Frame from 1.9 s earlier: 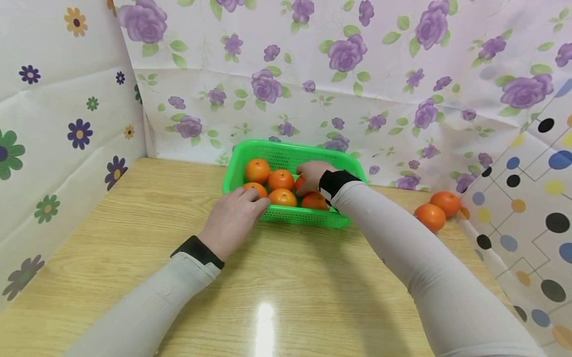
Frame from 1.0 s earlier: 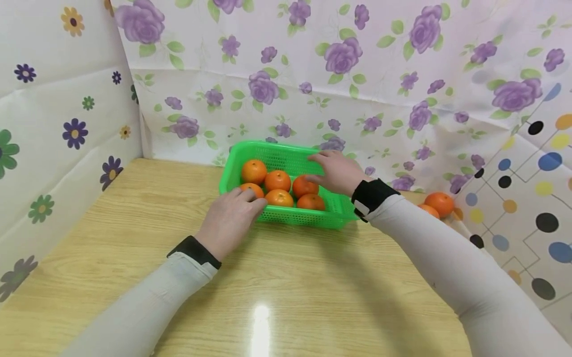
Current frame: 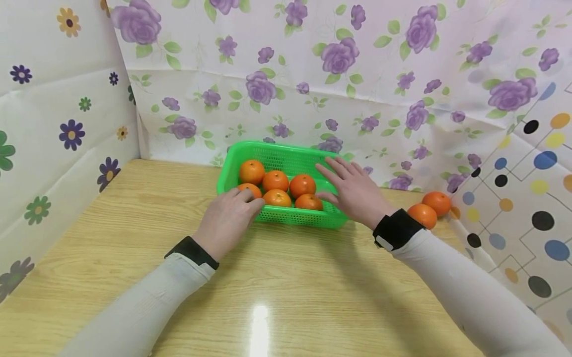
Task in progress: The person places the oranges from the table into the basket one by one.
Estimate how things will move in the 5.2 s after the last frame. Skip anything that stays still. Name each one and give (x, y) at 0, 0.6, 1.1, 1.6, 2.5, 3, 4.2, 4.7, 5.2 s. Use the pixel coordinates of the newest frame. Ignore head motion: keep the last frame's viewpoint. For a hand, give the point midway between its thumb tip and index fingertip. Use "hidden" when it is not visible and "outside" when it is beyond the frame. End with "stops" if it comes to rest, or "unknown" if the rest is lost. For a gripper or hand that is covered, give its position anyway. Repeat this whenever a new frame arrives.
right hand: (314, 182) (324, 193) (329, 200) (343, 199) (368, 200) (382, 200) (403, 202) (406, 207) (407, 208)

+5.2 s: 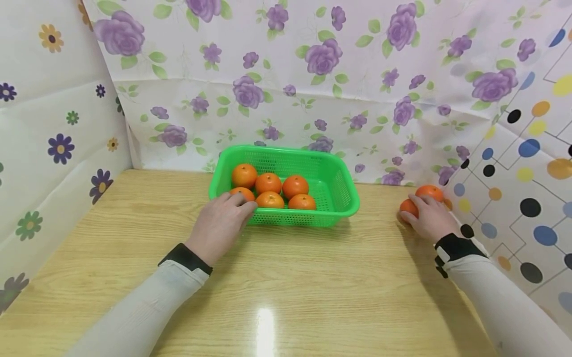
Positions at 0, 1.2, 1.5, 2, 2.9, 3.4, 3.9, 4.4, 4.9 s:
orange: (413, 211) (412, 210) (411, 210) (410, 210) (406, 208) (393, 205) (386, 204) (383, 201) (380, 190)
right hand: (399, 203) (397, 205) (396, 206) (394, 207) (391, 207) (380, 203) (373, 202) (371, 199) (367, 190)

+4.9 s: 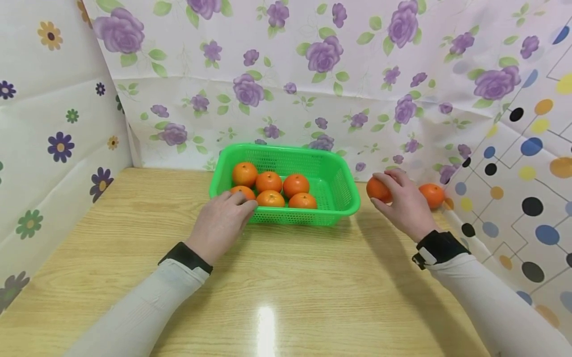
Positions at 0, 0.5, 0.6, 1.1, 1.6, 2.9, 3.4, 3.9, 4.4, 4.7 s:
orange: (381, 188) (370, 182) (367, 182) (355, 184) (349, 184) (335, 193) (332, 197) (330, 198) stops
right hand: (368, 189) (358, 184) (355, 183) (344, 185) (337, 186) (323, 194) (321, 197) (318, 198) stops

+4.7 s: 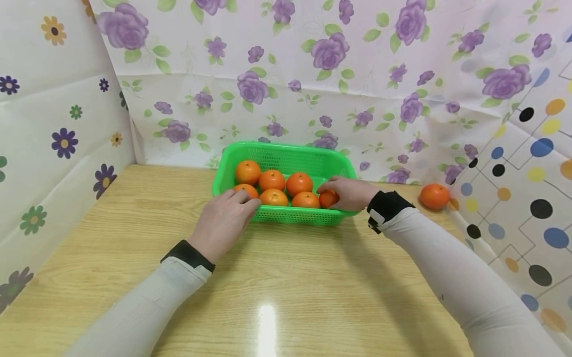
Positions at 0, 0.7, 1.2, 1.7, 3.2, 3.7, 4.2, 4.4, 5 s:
right hand: (319, 200) (318, 201) (317, 201) (316, 197) (338, 192) (351, 191) (368, 190) (376, 190) (393, 191)

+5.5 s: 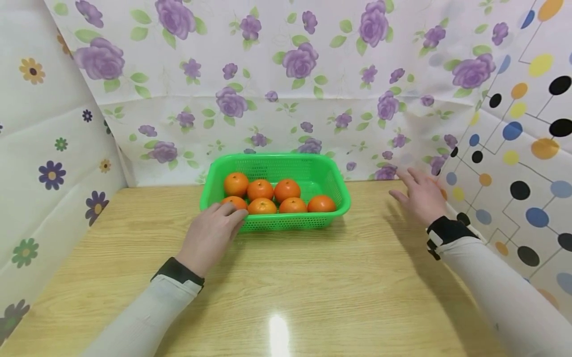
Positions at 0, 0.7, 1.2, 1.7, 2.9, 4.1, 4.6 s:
right hand: (388, 182) (391, 178) (395, 175) (399, 177) (401, 180) (405, 184) (404, 187)

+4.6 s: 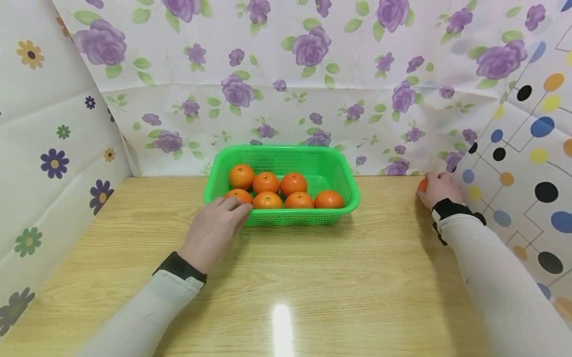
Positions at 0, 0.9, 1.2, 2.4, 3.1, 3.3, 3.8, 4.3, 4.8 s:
orange: (430, 186) (416, 187) (408, 186) (374, 177) (357, 172) (352, 172) (335, 173) (327, 176) (323, 176)
right hand: (416, 184) (400, 185) (392, 185) (362, 177) (345, 171) (340, 171) (323, 173) (315, 176) (312, 176)

